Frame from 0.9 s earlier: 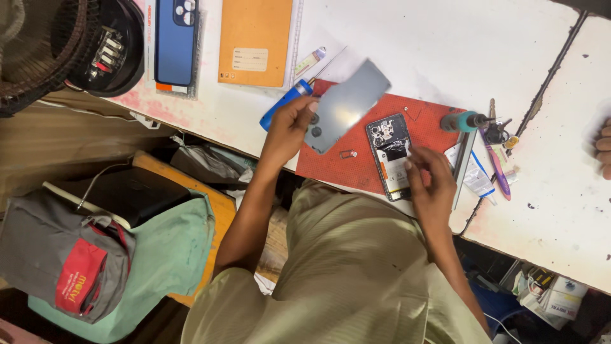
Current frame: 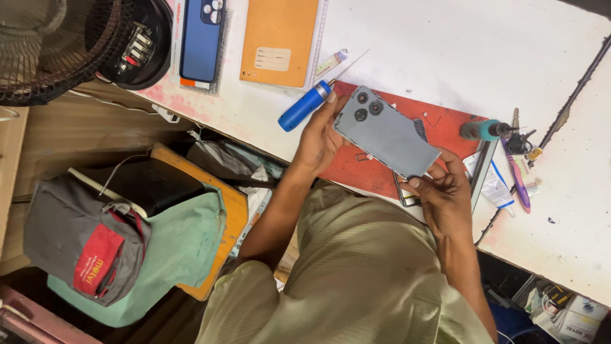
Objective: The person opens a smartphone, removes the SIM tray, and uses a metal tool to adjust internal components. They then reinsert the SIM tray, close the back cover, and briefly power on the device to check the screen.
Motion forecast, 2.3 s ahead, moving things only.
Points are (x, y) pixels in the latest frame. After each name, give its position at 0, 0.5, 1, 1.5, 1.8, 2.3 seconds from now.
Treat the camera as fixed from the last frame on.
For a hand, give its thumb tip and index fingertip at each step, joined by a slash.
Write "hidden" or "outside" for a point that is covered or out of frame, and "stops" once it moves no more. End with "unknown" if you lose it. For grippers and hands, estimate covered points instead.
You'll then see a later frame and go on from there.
grey-blue phone back cover: (387, 133) (387, 136) (392, 147) (410, 154) (425, 167) (466, 184)
left hand: (329, 94)/(360, 97) (339, 105)/(363, 107) (349, 106)/(364, 109) (380, 98)/(393, 111) (403, 109)/(411, 125) (430, 115)/(440, 112)
right hand: (414, 181)/(430, 149) (402, 184)/(429, 146) (439, 179)/(410, 159) (465, 176)/(402, 167) (466, 189)/(410, 172) (465, 221)/(456, 188)

